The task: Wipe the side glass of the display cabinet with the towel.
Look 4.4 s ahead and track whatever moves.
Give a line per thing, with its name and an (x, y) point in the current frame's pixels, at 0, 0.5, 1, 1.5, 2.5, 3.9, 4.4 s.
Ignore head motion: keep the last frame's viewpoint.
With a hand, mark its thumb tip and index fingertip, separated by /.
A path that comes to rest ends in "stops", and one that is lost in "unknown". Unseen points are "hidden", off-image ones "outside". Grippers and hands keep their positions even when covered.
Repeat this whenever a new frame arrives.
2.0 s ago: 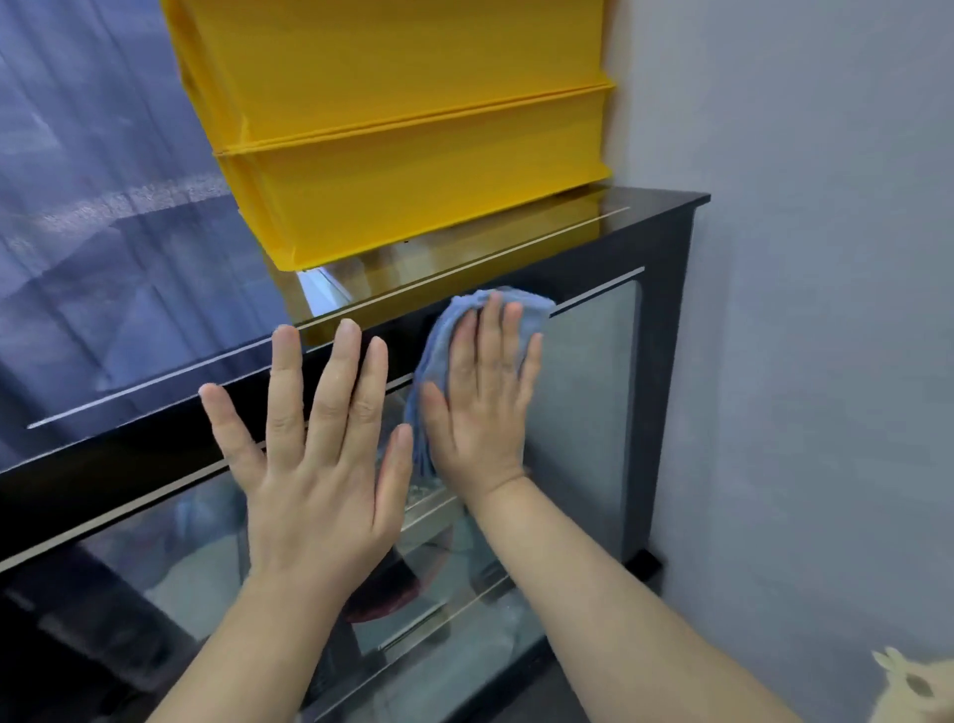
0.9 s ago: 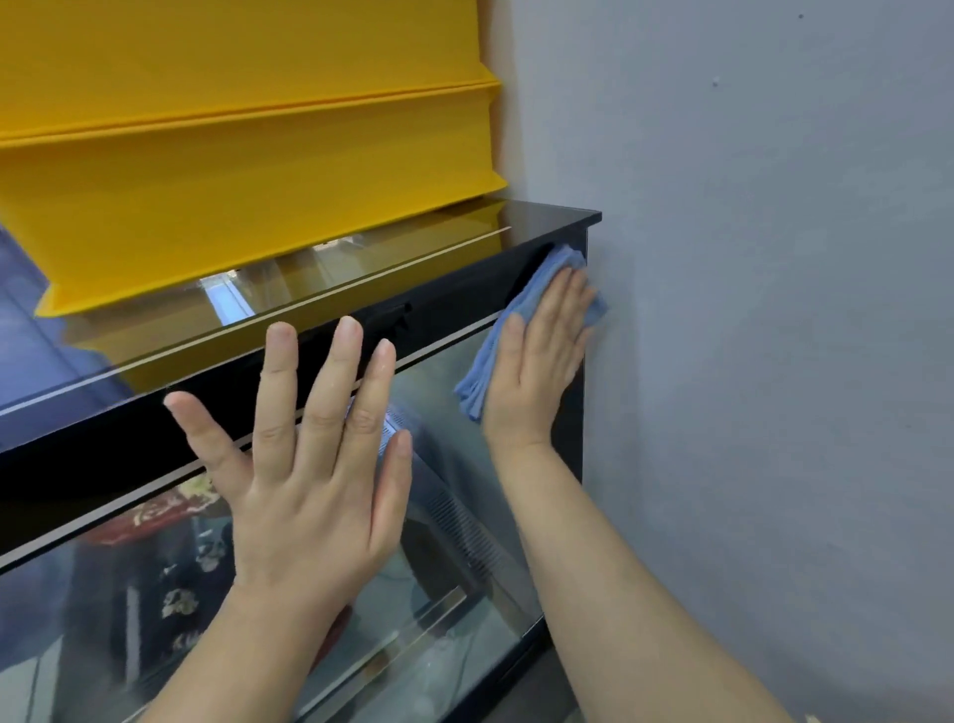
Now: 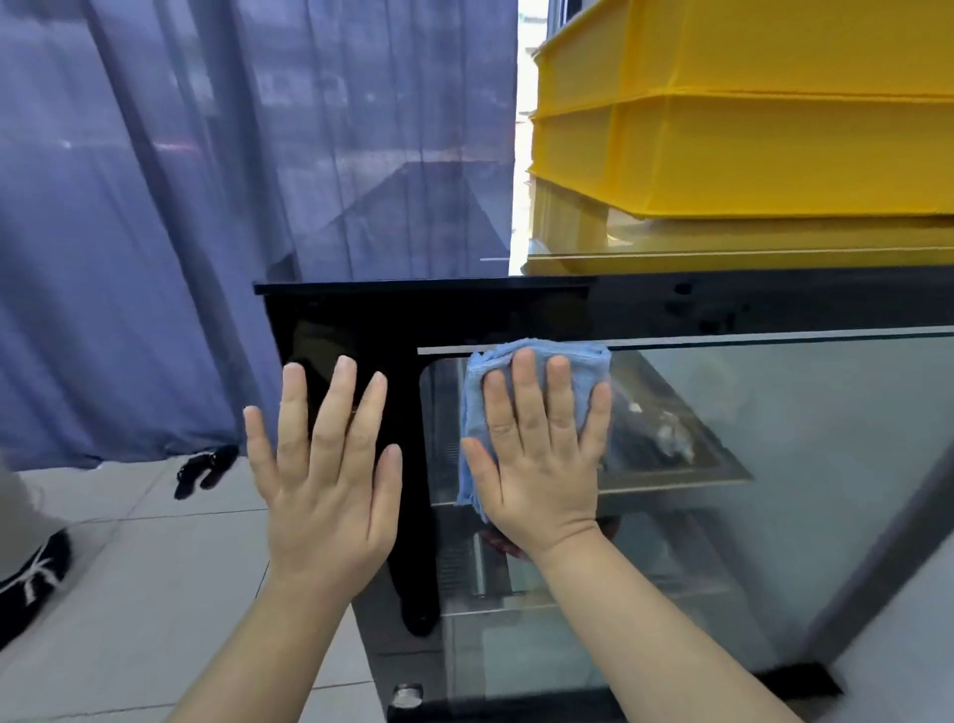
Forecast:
blue towel: (531, 417) (527, 435) (547, 497) (500, 492) (819, 382) (688, 517) (621, 527)
left hand: (382, 433)/(367, 367) (404, 462)/(377, 403) (399, 499)/(378, 432) (401, 494)/(377, 427) (613, 494)/(620, 432) (542, 553)/(524, 495) (467, 593)/(456, 531)
right hand: (472, 428)/(504, 362) (473, 439)/(495, 371) (514, 505)/(537, 445) (479, 508)/(469, 439) (820, 374)/(904, 327) (665, 526)/(685, 475) (602, 538)/(604, 484)

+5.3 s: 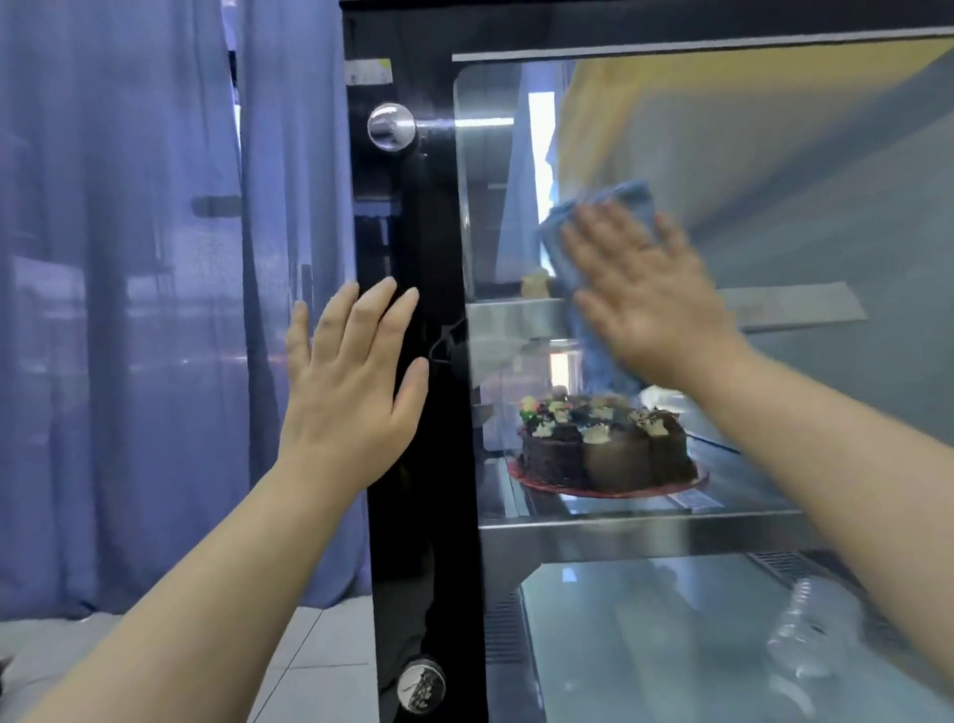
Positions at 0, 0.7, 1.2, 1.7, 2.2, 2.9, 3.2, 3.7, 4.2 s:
blue towel: (608, 283) (562, 372) (629, 396) (857, 349) outside outside (829, 514) (792, 462) (685, 478)
left hand: (414, 361)/(405, 292) (442, 419)/(434, 348) (526, 408)/(511, 343) (673, 411)/(664, 344) (798, 426)/(793, 357) (795, 447)/(803, 374) (705, 500)/(704, 427) (524, 552)/(509, 479) (437, 591)/(431, 515)
right hand: (573, 285)/(565, 219) (508, 369)/(545, 304) (600, 404)/(600, 340) (834, 339)/(830, 279) outside outside (801, 512)/(793, 450) (745, 455)/(767, 394) (647, 469)/(698, 417)

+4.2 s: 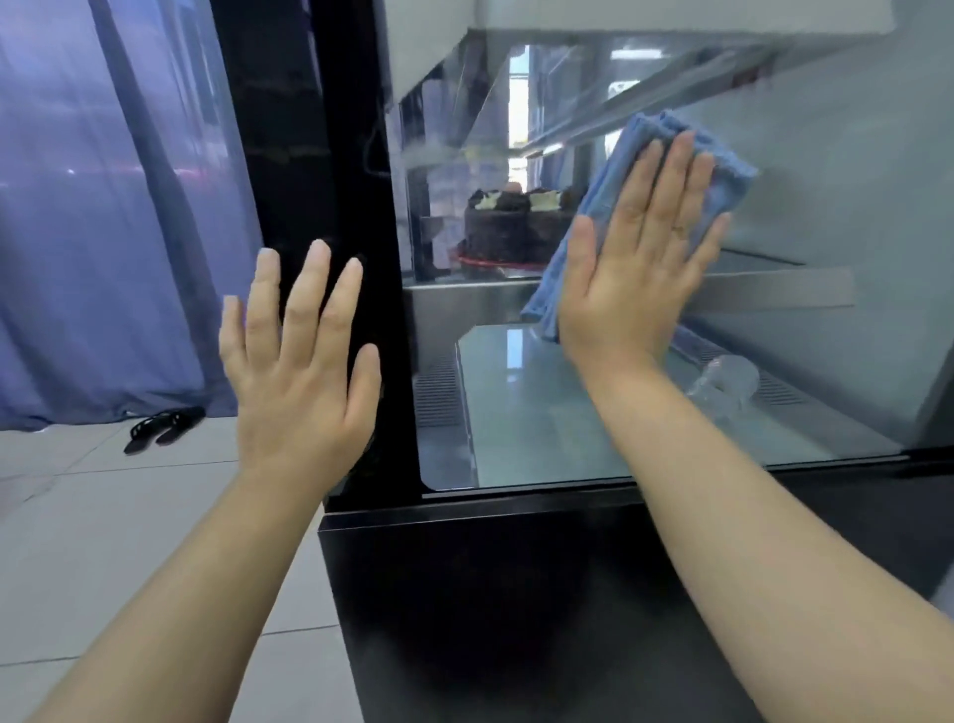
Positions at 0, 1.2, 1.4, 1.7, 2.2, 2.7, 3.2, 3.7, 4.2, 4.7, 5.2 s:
blue towel: (638, 221) (695, 308) (612, 364) (762, 289) (810, 342) (904, 363) (932, 385) (772, 396) (617, 395) (533, 429) (480, 394)
left hand: (358, 343)/(345, 261) (481, 368)/(474, 297) (514, 364)/(501, 293) (554, 369)/(540, 297) (691, 383)/(710, 313) (718, 404)/(738, 336) (696, 416)/(730, 358) (552, 451)/(569, 392) (444, 457)/(443, 399) (352, 464)/(347, 404) (332, 492)/(314, 424)
right hand: (597, 209)/(666, 146) (659, 301)/(705, 236) (573, 387)/(585, 319) (735, 279)/(795, 232) (771, 345)/(809, 278) (889, 347)/(936, 307) outside (802, 372)/(859, 390) (594, 376)/(662, 365) (543, 453)/(490, 432) (481, 426)/(436, 387)

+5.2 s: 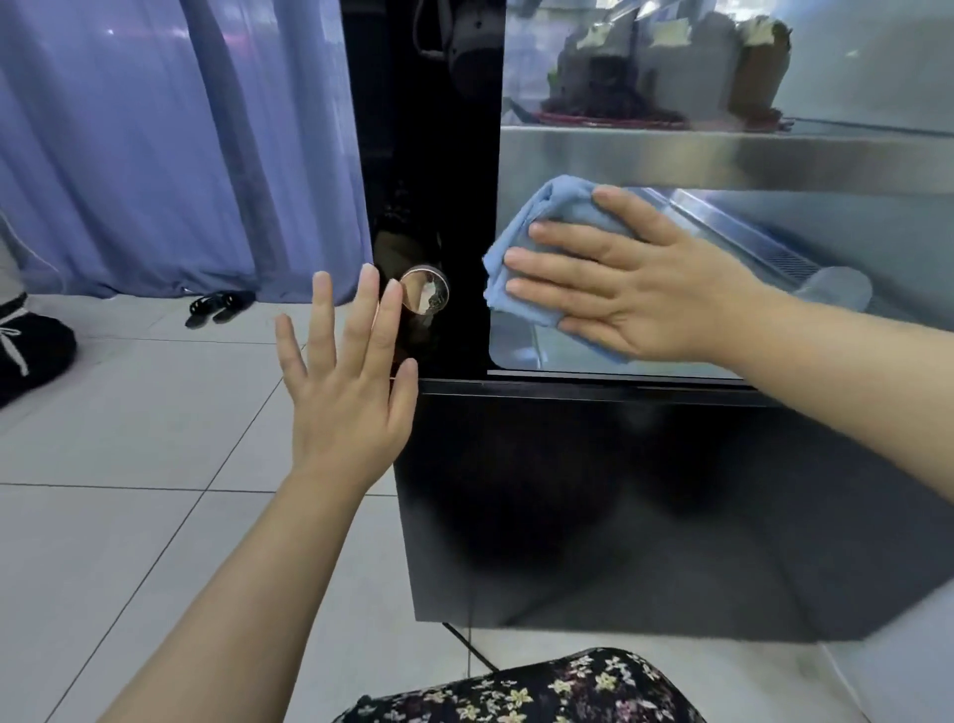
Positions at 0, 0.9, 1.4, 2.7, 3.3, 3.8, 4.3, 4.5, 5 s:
blue towel: (566, 265) (532, 346) (505, 415) (869, 420) outside (649, 414) (452, 399) (463, 392) (706, 105)
left hand: (398, 355)/(386, 280) (460, 339)/(458, 286) (442, 364)/(427, 354) (817, 417)/(841, 396) outside (577, 416)/(611, 391) (426, 389)/(395, 375) (425, 384)/(398, 384) (652, 74)/(634, 65)
right hand: (561, 303)/(519, 252) (584, 339)/(601, 320) (555, 364)/(582, 354) (914, 449)/(899, 397) outside (660, 459)/(681, 400) (503, 415)/(496, 384) (507, 411)/(496, 373) outside/(906, 148)

